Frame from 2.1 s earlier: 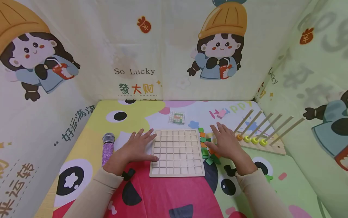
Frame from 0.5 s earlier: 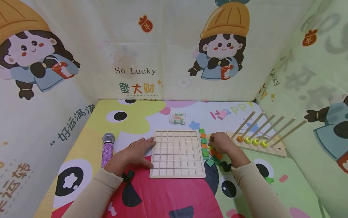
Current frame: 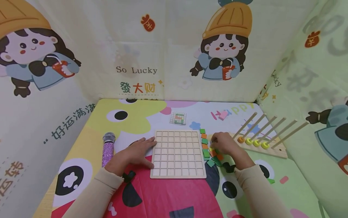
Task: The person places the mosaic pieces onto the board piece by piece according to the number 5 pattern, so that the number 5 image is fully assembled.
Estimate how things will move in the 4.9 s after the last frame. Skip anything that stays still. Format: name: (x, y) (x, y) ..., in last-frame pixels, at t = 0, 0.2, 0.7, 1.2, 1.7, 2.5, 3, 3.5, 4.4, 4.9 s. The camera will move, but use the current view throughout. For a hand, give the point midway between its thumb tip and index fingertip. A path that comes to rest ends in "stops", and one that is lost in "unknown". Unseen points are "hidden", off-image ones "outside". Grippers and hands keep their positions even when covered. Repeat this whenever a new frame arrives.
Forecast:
dark green rounded mosaic tile: (211, 138) (210, 137) (193, 139) (178, 138) (171, 140) stops
right hand: (211, 144) (209, 140) (193, 139) (179, 138) (171, 139) (171, 140) (185, 136) (202, 135) stops

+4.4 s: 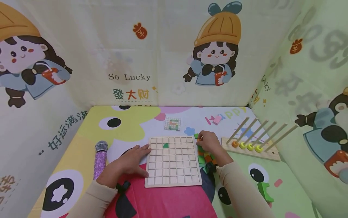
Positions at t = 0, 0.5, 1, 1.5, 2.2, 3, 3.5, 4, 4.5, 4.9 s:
orange square mosaic tile: (199, 139) (199, 140) (188, 142) (173, 147) (165, 150) stops
right hand: (198, 142) (199, 141) (188, 142) (173, 147) (165, 151) (164, 154) (180, 155) (199, 157) (200, 156) (198, 154)

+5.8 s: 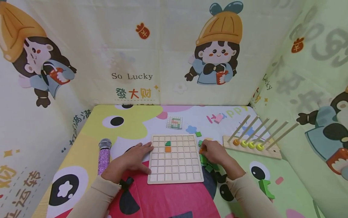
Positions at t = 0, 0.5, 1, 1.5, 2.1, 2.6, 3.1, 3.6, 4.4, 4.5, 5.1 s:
orange square mosaic tile: (202, 150) (192, 150) (173, 155) (168, 154) stops
orange square mosaic tile: (209, 157) (209, 157) (209, 157) (209, 157) (209, 157) (209, 157) (209, 157) (209, 157) (208, 157) (208, 157) (198, 151)
right hand: (202, 153) (193, 151) (173, 155) (167, 156) (166, 156) (169, 158) (188, 158) (208, 158) (209, 159) (209, 159) (198, 153)

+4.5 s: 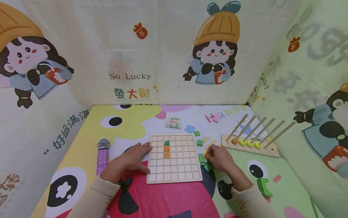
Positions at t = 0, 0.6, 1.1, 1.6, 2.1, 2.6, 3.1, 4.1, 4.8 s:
orange square mosaic tile: (207, 156) (197, 150) (180, 153) (173, 154) stops
orange square mosaic tile: (216, 159) (216, 159) (216, 159) (216, 159) (216, 159) (216, 159) (216, 159) (216, 159) (210, 152)
right hand: (208, 158) (197, 152) (180, 154) (173, 154) (172, 155) (176, 155) (199, 154) (217, 161) (211, 155)

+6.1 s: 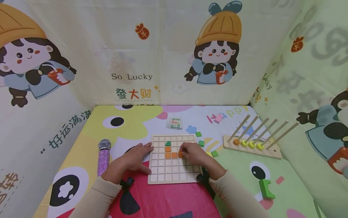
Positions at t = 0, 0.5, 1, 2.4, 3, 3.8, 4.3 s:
light green square mosaic tile: (198, 134) (198, 134) (198, 134) (197, 134) (198, 135) (179, 141) (173, 143)
right hand: (181, 155) (180, 156) (180, 156) (199, 134) (199, 135) (180, 141) (174, 142)

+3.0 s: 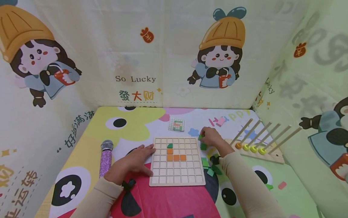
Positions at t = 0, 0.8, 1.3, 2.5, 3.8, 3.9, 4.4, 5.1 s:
light green square mosaic tile: (200, 137) (181, 143) (176, 145) stops
green square mosaic tile: (203, 147) hidden hidden hidden (201, 141) (201, 141) (199, 142) (184, 144)
right hand: (202, 138) (183, 143) (176, 145) (197, 142) (204, 150) (204, 149) (201, 143) (184, 143)

